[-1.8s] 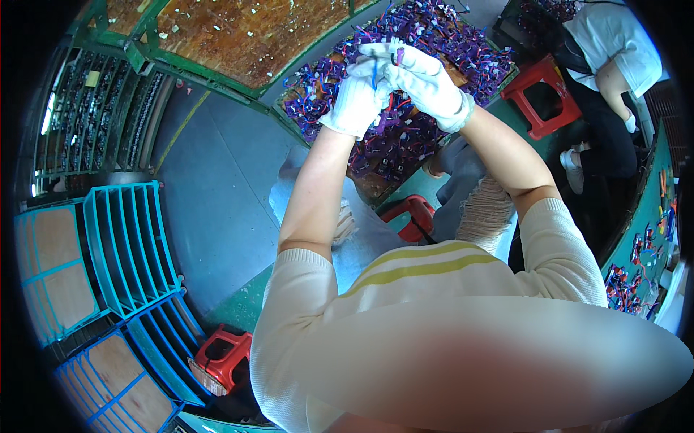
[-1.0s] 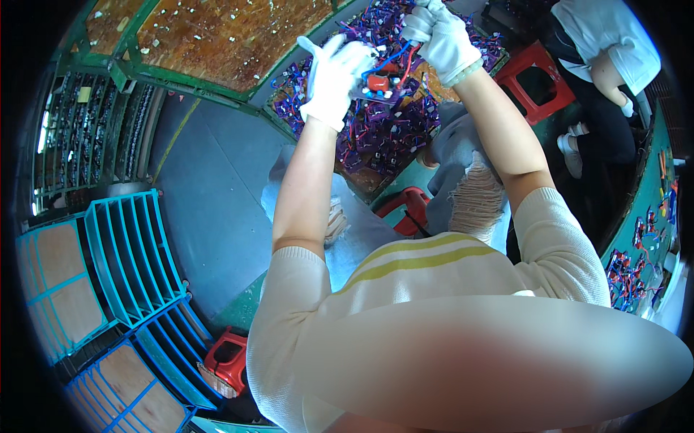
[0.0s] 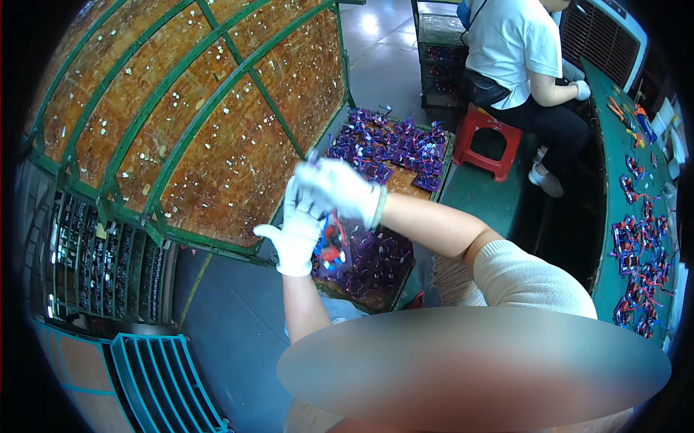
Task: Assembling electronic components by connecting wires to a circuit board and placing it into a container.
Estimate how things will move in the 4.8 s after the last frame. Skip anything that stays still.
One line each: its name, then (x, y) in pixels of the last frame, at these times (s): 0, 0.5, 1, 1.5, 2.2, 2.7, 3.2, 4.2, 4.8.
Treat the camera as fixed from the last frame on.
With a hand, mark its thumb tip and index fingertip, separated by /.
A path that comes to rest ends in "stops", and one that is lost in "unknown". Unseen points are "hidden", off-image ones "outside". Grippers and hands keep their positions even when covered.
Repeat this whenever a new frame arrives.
purple circuit board with red and blue wires: (332, 244) (359, 214) (312, 211) (319, 200) (317, 207) (302, 184) (308, 193) (278, 198) (538, 140)
left hand: (258, 228)/(296, 177) (338, 206)/(345, 192) (295, 206)/(313, 193) (292, 205)/(294, 201) (279, 208)/(301, 192) (306, 200)/(303, 194) (292, 206)/(299, 195) (282, 215)/(284, 193) (328, 210)/(347, 212)
right hand: (305, 174)/(305, 187) (357, 121)/(349, 135) (314, 203)/(319, 196) (331, 174)/(325, 173) (331, 182)/(326, 185) (324, 190)/(317, 174) (331, 185)/(320, 176) (327, 200)/(321, 194) (562, 138)/(559, 140)

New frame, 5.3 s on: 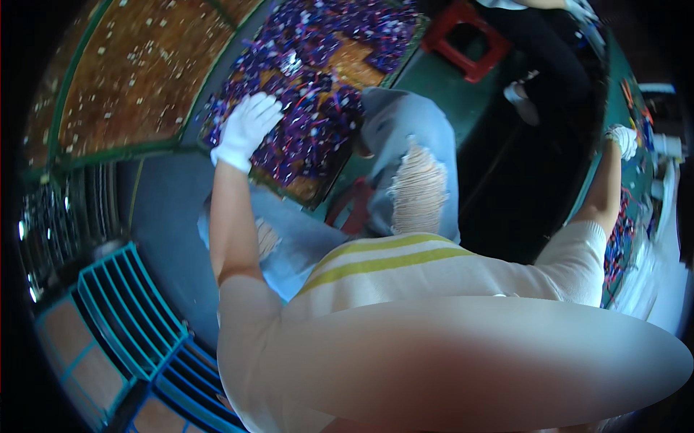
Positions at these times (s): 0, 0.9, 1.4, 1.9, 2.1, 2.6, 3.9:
purple circuit board with red and blue wires: hidden (291, 105) (303, 154) (292, 121) (275, 120) (280, 119) (252, 76)
left hand: (244, 101)/(266, 95) (262, 85)/(255, 71) (308, 146)/(300, 142) (287, 115)/(287, 112) (270, 101)/(265, 91) (272, 122)/(272, 111) (205, 104)/(224, 87)
right hand: (624, 118)/(632, 133) (300, 76)/(297, 77) (315, 120)/(321, 118) (266, 63)/(258, 33) (274, 67)/(286, 86) (290, 97)/(279, 97) (253, 57)/(248, 62)

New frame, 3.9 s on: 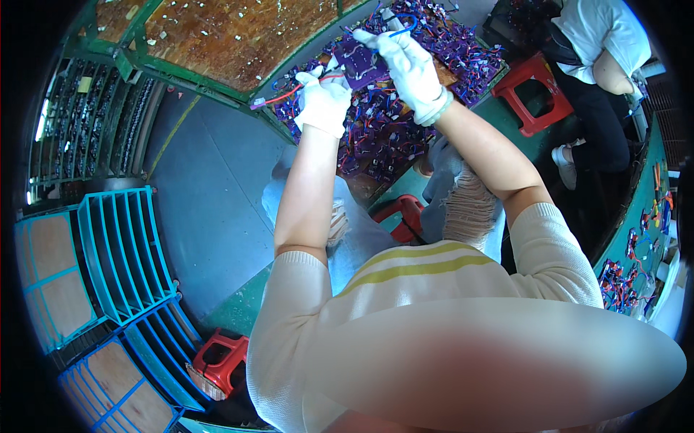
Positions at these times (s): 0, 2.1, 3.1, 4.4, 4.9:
purple circuit board with red and blue wires: (361, 63) (348, 59) (353, 49) (597, 119) (649, 250)
left hand: (292, 73)/(317, 64) (374, 62)/(356, 57) (370, 66)/(351, 54) (343, 72)/(360, 71) (359, 76)/(374, 82)
right hand: (383, 45)/(374, 48) (363, 56)/(368, 40) (372, 51)/(374, 49) (619, 128)/(607, 124) (657, 257)/(657, 252)

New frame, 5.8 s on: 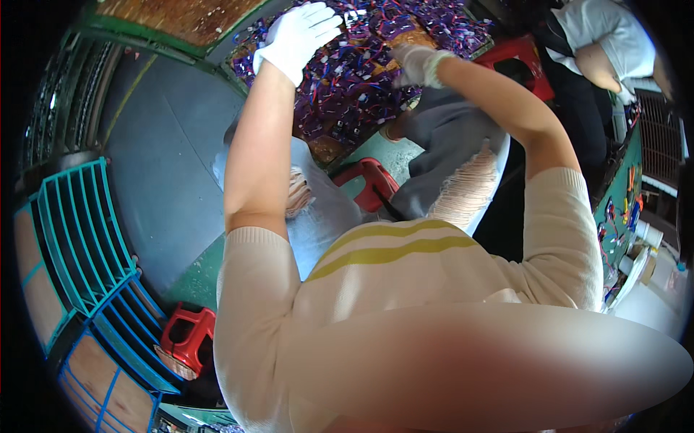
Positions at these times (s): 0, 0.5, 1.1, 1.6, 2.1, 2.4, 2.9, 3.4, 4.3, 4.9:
purple circuit board with red and blue wires: hidden hidden hidden (362, 58) (359, 61) (353, 50) (350, 41) (306, 54) (357, 48) (313, 40)
left hand: (299, 9)/(326, 4) (275, 5)/outside (288, 5)/(310, 6) (353, 58)/(341, 58) (335, 83)/(327, 90) (349, 123)/(352, 115) (366, 55)/(345, 18) (314, 22)/(318, 11) (345, 20)/(353, 23) (316, 25)/(305, 30)
right hand: (399, 80)/(394, 55) (385, 116)/(368, 99) (369, 71)/(361, 65) (369, 40)/(365, 33) (383, 42)/(386, 37) (363, 27)/(361, 20) (352, 16)/(341, 14) (327, 37)/(328, 59) (348, 20)/outside (332, 25)/(329, 9)

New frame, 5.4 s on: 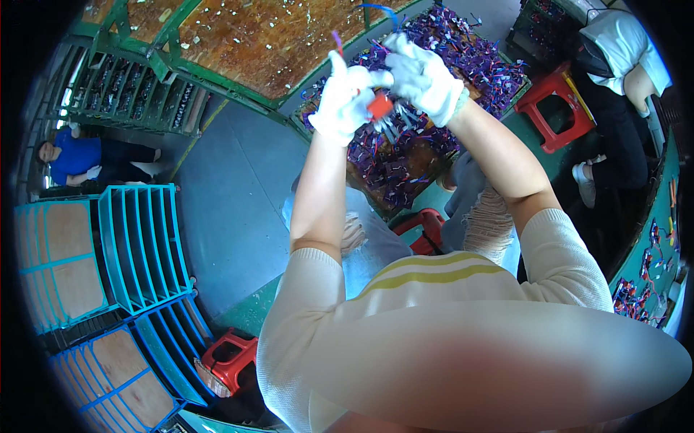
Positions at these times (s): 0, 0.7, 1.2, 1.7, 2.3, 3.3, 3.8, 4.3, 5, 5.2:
purple circuit board with red and blue wires: (386, 110) (400, 78) (373, 75) (374, 81) (387, 62) (367, 46) (368, 54) (435, 106) (474, 79) (592, 110)
left hand: (344, 64)/(362, 86) (398, 78)/(374, 67) (367, 66)/(359, 65) (341, 63)/(351, 54) (388, 71)/(373, 53) (363, 67)/(360, 52) (352, 61)/(365, 47) (403, 112)/(417, 106) (374, 85)/(386, 74) (383, 82)/(387, 83)
right hand: (417, 46)/(400, 52) (440, 35)/(428, 38) (378, 72)/(390, 54) (388, 65)/(385, 56) (408, 46)/(399, 44) (390, 62)/(395, 60) (406, 38)/(393, 56) (407, 75)/(391, 74) (492, 57)/(496, 50) (604, 110)/(601, 100)

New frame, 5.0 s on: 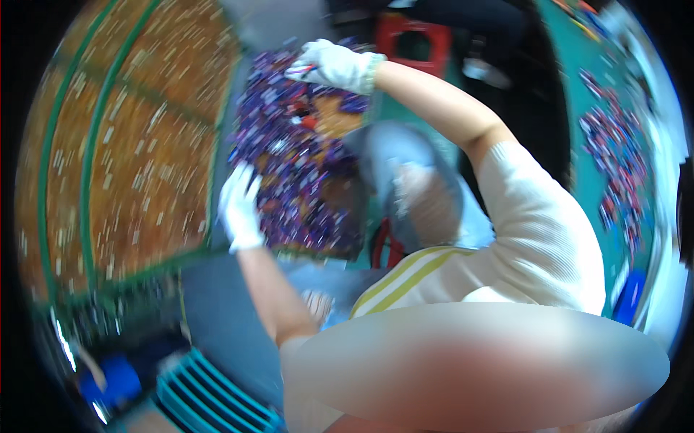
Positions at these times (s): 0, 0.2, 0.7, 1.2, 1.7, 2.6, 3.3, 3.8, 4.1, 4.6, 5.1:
purple circuit board with red and blue wires: (303, 110) (422, 23) (569, 47) hidden hidden hidden hidden hidden hidden hidden hidden
purple circuit board with red and blue wires: hidden hidden hidden hidden hidden (271, 176) (280, 176) (285, 194) (285, 191) (281, 213) (261, 203)
left hand: (244, 186)/(245, 169) (250, 175)/(257, 169) (277, 192)/(282, 189) (232, 183)/(243, 169) (211, 203)/(217, 187) (269, 173)/(255, 174) (286, 185)/(283, 185) (268, 187)/(265, 191) (271, 184)/(262, 180) (255, 213)/(265, 194) (271, 187)/(254, 199)
right hand: (298, 80)/(299, 68) (430, 12)/(421, 6) (574, 42)/(581, 42) (390, 30)/(380, 31) (352, 144)/(351, 141) (256, 159)/(257, 162) (271, 148)/(264, 150) (238, 141)/(224, 120) (256, 168)/(286, 186) (270, 165)/(244, 171) (259, 165)/(239, 137)

